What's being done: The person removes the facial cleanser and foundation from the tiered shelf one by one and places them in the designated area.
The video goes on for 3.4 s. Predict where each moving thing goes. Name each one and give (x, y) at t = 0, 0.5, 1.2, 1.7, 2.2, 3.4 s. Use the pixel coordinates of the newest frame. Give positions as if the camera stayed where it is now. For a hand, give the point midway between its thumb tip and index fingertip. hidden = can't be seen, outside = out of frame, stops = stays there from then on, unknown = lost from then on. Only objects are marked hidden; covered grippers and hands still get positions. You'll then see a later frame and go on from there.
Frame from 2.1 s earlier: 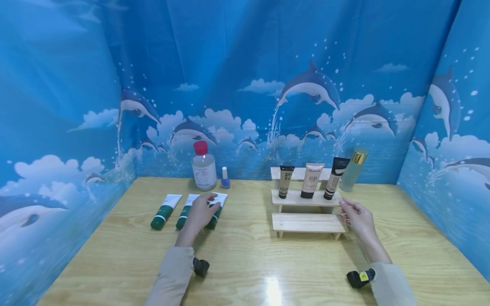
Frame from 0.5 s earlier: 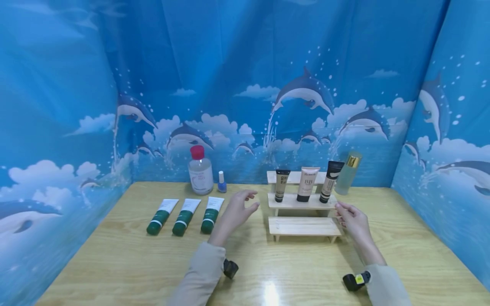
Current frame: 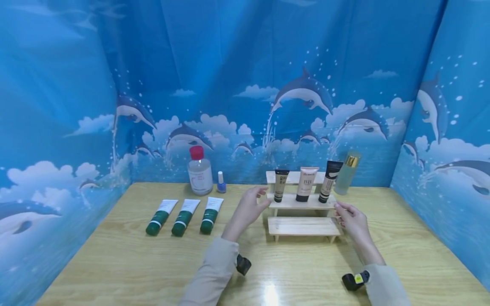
slim beige foundation tube with black ends: (280, 185) (280, 185) (280, 186) (276, 187) (267, 190) (225, 205)
left hand: (270, 193) (277, 189) (281, 190) (278, 190) (270, 193) (227, 208)

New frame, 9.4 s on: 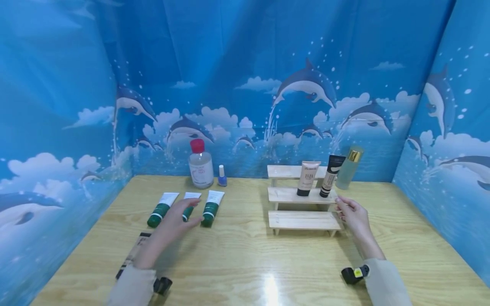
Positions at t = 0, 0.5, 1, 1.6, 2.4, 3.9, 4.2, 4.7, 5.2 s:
pale pink BB cream tube: (307, 178) (307, 178) (307, 178) (307, 178) (307, 178) (300, 183) (293, 185) (277, 188) (252, 200)
left hand: (201, 208) (231, 204) (255, 202) (278, 196) (301, 183) (302, 184) (295, 186) (280, 190) (254, 201)

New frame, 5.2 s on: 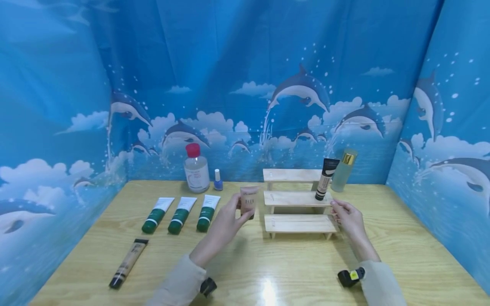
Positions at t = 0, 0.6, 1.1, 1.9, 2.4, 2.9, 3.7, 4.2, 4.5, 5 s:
pale pink BB cream tube: (248, 203) (226, 218) (197, 228) (166, 251) (162, 261) (159, 263) stops
left hand: (250, 205) (226, 218) (198, 226) (168, 251) (163, 263) (163, 265) (155, 265) (161, 251) (169, 245) (182, 236)

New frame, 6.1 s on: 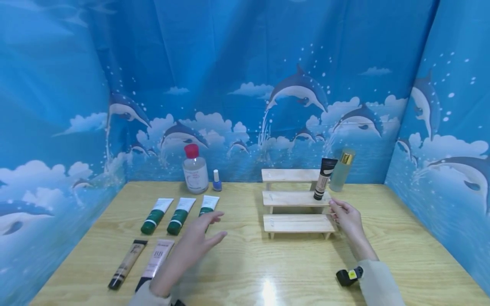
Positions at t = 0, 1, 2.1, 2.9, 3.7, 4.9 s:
black and beige foundation tube: (324, 179) (324, 179) (324, 179) (324, 179) (323, 180) (300, 183)
left hand: (225, 222) (258, 211) (299, 194) (319, 186) (323, 183) (301, 187)

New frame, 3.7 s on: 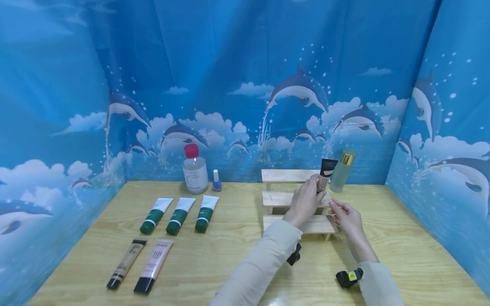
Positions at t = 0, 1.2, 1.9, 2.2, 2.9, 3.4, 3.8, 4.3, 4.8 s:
black and beige foundation tube: (323, 180) (300, 184) (284, 191) (274, 197) (251, 215) (225, 226) (211, 233) (189, 252) (186, 257)
left hand: (323, 184) (301, 187) (286, 198) (277, 203) (252, 218) (227, 230) (211, 238) (188, 259) (184, 264)

